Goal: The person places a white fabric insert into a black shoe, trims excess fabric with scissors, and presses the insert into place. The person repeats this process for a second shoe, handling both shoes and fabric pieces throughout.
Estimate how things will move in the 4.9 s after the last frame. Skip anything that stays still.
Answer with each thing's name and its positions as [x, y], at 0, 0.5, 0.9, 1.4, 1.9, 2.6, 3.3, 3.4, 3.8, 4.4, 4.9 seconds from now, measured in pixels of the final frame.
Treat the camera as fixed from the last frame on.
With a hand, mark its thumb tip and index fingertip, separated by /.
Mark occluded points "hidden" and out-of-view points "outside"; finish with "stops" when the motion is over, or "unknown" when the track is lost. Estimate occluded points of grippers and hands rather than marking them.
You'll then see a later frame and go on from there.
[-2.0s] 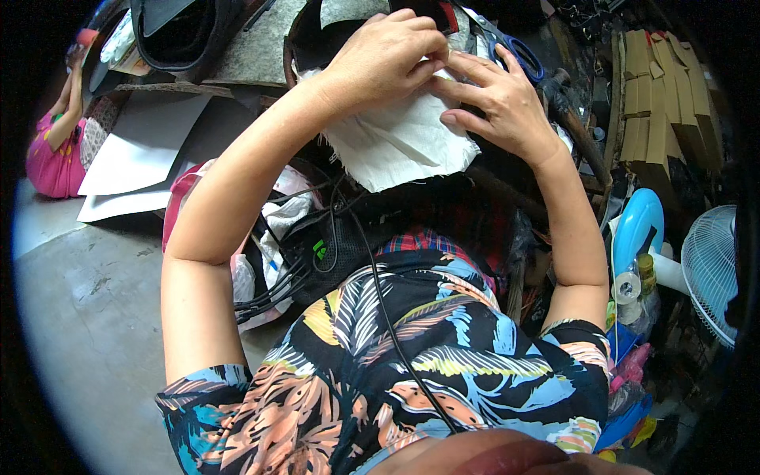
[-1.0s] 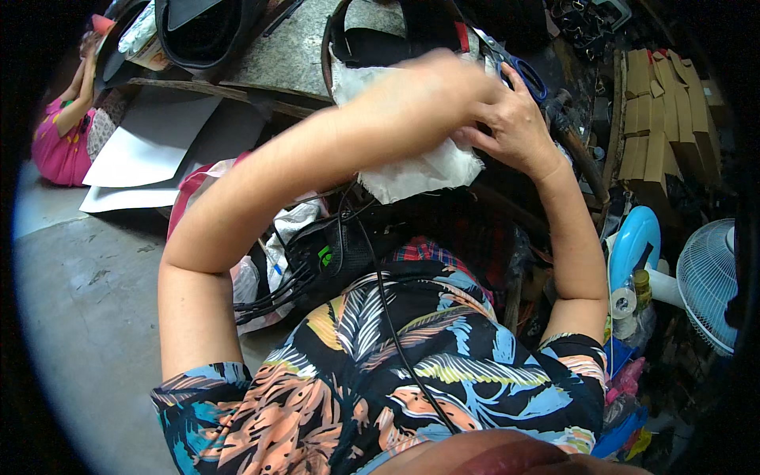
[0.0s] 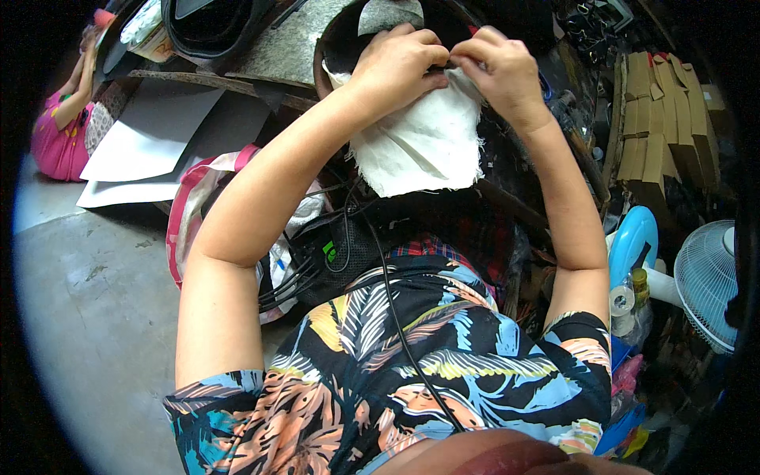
black leather shoe upper: [342, 42] [411, 22] [419, 19] [415, 23] [409, 42] [392, 45] [394, 43] [397, 46] [401, 47] [402, 41] [410, 41]
white fabric insert: [418, 140] [421, 138] [421, 136] [420, 139] [421, 145] [413, 127] [394, 139] [394, 140] [394, 137] [389, 131] [468, 110]
hammer with wooden handle: [582, 154] [582, 154] [582, 154] [582, 154] [582, 154] [573, 136] [502, 52] [521, 65] [516, 83] [520, 105] [565, 128]
left hand: [444, 79]/[439, 59] [441, 79]/[435, 65] [440, 80]/[465, 72] [443, 74]/[454, 65] [433, 92]/[449, 78] [349, 41]/[317, 1] [325, 9]/outside [328, 9]/[321, 3] [333, 6]/[321, 15] [346, 0]/outside [358, 53]/[355, 27]
right hand: [459, 56]/[457, 48] [482, 66]/[467, 55] [472, 61]/[466, 51] [480, 65]/[475, 58] [467, 96]/[468, 69] [576, 155]/[592, 137] [521, 93]/[522, 58] [530, 97]/[533, 61] [520, 109]/[522, 73] [536, 122]/[534, 100] [563, 134]/[576, 105]

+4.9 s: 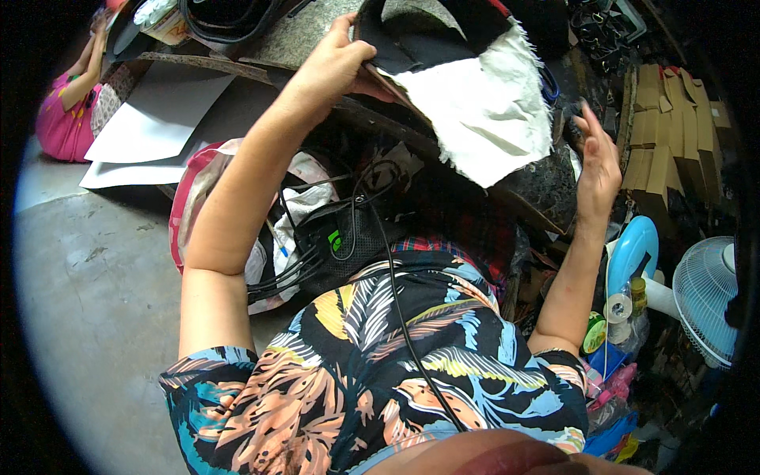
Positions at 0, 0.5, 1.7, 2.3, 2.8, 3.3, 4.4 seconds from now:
white fabric insert: [481, 109] [480, 78] [505, 67] [502, 65] [502, 71] [483, 86] [506, 71]
hammer with wooden handle: [575, 133] hidden [587, 166] [587, 166] [587, 166] [587, 166] [594, 135]
left hand: [375, 46]/[373, 20] [396, 63]/[416, 51] [417, 71]/[399, 55] [401, 67]/[393, 65] [391, 71]/[404, 64] [392, 103]/[414, 93] [384, 93]/[402, 83]
right hand: [572, 139]/[587, 111] [534, 38]/outside [422, 110]/[420, 89] [427, 113]/[429, 99] [426, 134]/[412, 120] [459, 72]/[446, 50] [596, 153]/[608, 145]

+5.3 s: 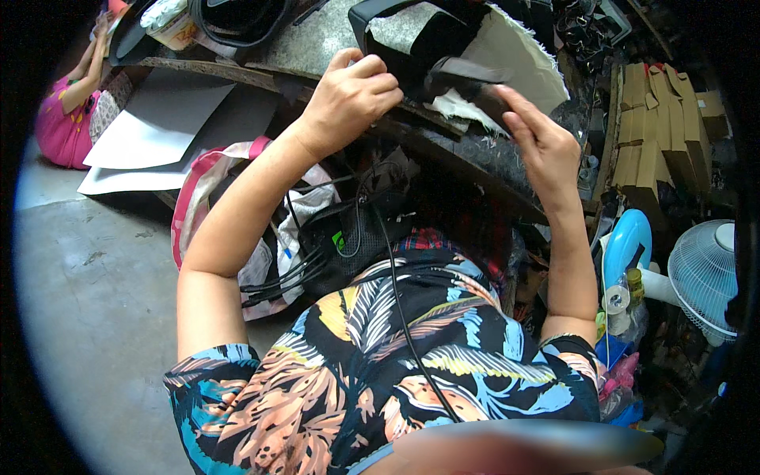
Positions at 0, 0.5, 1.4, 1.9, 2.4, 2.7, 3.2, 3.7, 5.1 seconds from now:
black leather shoe upper: [422, 45] [420, 43] [431, 30] [445, 34] [423, 31] [437, 40] [450, 99] [420, 18] [396, 37]
white fabric insert: [508, 65] [478, 114] [479, 123] [464, 127] [453, 130] [524, 140] [533, 73] [424, 88] [427, 105]
hammer with wooden handle: [487, 95] [521, 94] [560, 61] [552, 72] [587, 131] hidden hidden hidden [585, 147]
left hand: [385, 96]/[395, 92] [372, 78]/[389, 76] [406, 110]/[407, 109] [403, 84]/[402, 86] [387, 95]/[394, 96] [432, 107]/[475, 115] [417, 62]/[413, 53] [368, 58]/[392, 58] [398, 120]/[428, 85]
right hand: [506, 115]/[502, 86] [530, 122]/[525, 92] [571, 101]/[567, 64] [556, 96]/[558, 65] [585, 145]/[594, 131] [600, 162]/[590, 98] [508, 83]/[499, 67] [494, 69]/[478, 69] [450, 97]/[438, 62]

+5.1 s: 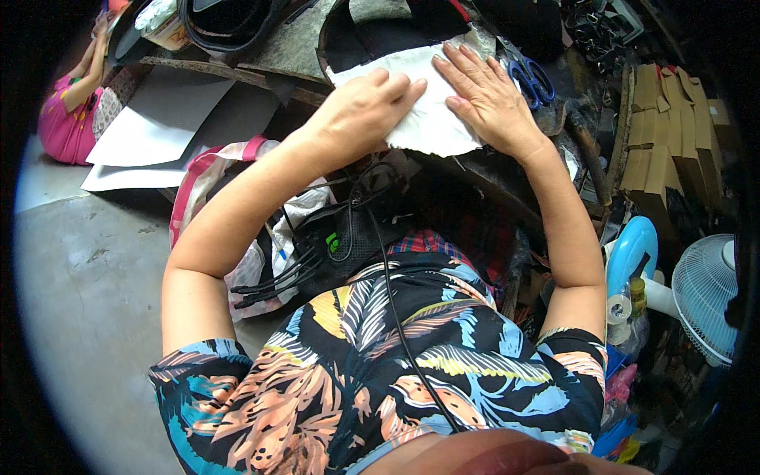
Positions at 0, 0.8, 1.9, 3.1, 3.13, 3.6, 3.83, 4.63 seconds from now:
black leather shoe upper: [392, 33] [491, 23] [368, 93] [393, 128] [393, 131] [401, 125] [401, 124] [382, 106]
white fabric insert: [425, 104] [509, 117] outside outside outside outside outside outside
blue-handled scissors: [525, 74] hidden [530, 110] [511, 174] [512, 171] [516, 152] [519, 149] [514, 158]
left hand: [394, 120]/[425, 84] [434, 80]/[516, 52] [311, 4]/outside [335, 36]/[341, 16] [337, 37]/[344, 17] [357, 37]/[370, 17] [364, 36]/[377, 23] [370, 21]/[382, 1]
right hand: [450, 96]/[437, 59] [536, 121]/[561, 71] [522, 139]/[524, 127] [495, 202]/[505, 196] [498, 200]/[505, 192] [505, 182]/[507, 173] [509, 179]/[507, 174] [505, 185]/[524, 169]

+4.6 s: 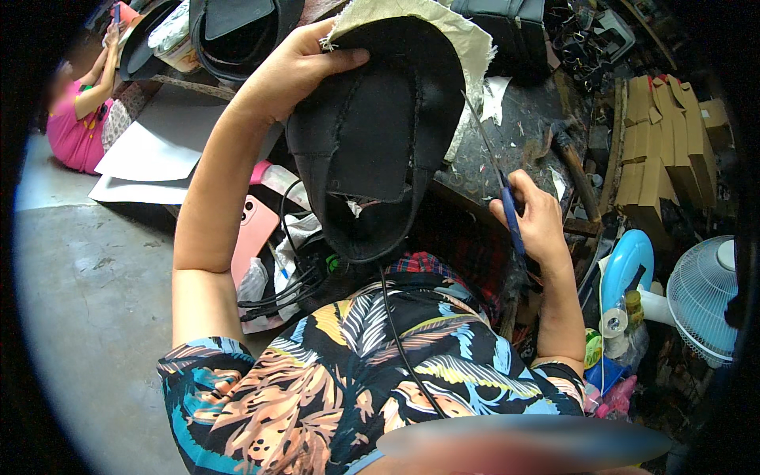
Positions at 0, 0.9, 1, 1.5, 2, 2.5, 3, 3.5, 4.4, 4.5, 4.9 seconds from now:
black leather shoe upper: [378, 137] [363, 161] [364, 163] [366, 166] [374, 146] [375, 145] [375, 148] [382, 145] [372, 154] [372, 154] [374, 166]
white fabric insert: [433, 17] [424, 53] [428, 60] [449, 84] [464, 105] [461, 102] [457, 97] [472, 101] hidden hidden hidden
blue-handled scissors: [502, 180] [505, 181] [503, 179] [516, 174] [516, 167] [525, 174] [529, 173] [526, 158] [518, 177] [518, 178] [509, 177]
left hand: [366, 57]/[377, 36] [378, 99]/[392, 79] [381, 108]/[397, 86] [399, 125]/[418, 103] [392, 135]/[404, 121] [400, 135]/[407, 129] [395, 135]/[410, 124] [411, 130]/[444, 86] [346, 134]/[377, 109] [347, 132]/[382, 104] [360, 135]/[390, 111]
right hand: [495, 207]/[512, 191] [505, 209]/[503, 204] [495, 212]/[506, 201] [512, 204]/[529, 194] [522, 202]/[535, 185] [537, 201]/[540, 197] [537, 204]/[543, 196] [526, 189]/[546, 179] [522, 211]/[540, 195] [519, 211]/[537, 194] [510, 213]/[526, 190]

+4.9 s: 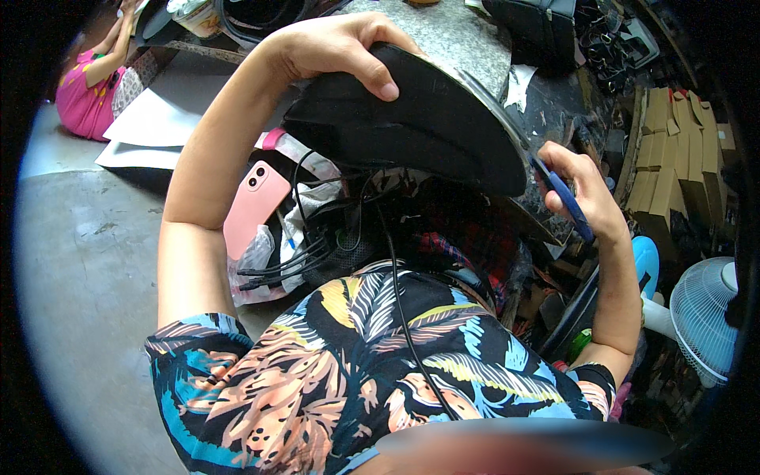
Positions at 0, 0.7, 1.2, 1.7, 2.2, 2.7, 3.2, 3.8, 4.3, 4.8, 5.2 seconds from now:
black leather shoe upper: [410, 125] [384, 127] [304, 18] outside outside outside stops
blue-handled scissors: [537, 162] [520, 152] [532, 103] [543, 104] [543, 104] [543, 104] [543, 104] [543, 104] [509, 92] [545, 84] [574, 79]
stack of black leather shoe uppers: [534, 31] [534, 31] [534, 31] [534, 31] [534, 31] [534, 31] [562, 7] [580, 8] outside outside hidden
black shoe upper with white lining: hidden hidden hidden hidden hidden hidden hidden hidden [468, 23] [468, 23] [441, 21]
left hand: [387, 102]/[419, 82] [394, 112]/[416, 100] outside outside outside outside [522, 33]/[562, 5] outside outside outside unknown
right hand: [533, 199]/[549, 179] [512, 180]/[530, 162] [530, 114]/[550, 113] [482, 86]/[489, 51] outside [450, 59]/[447, 27] [563, 23]/[555, 17] [594, 27]/[590, 10] [500, 106]/[519, 78] [537, 44]/[553, 30] [458, 53]/[460, 0]

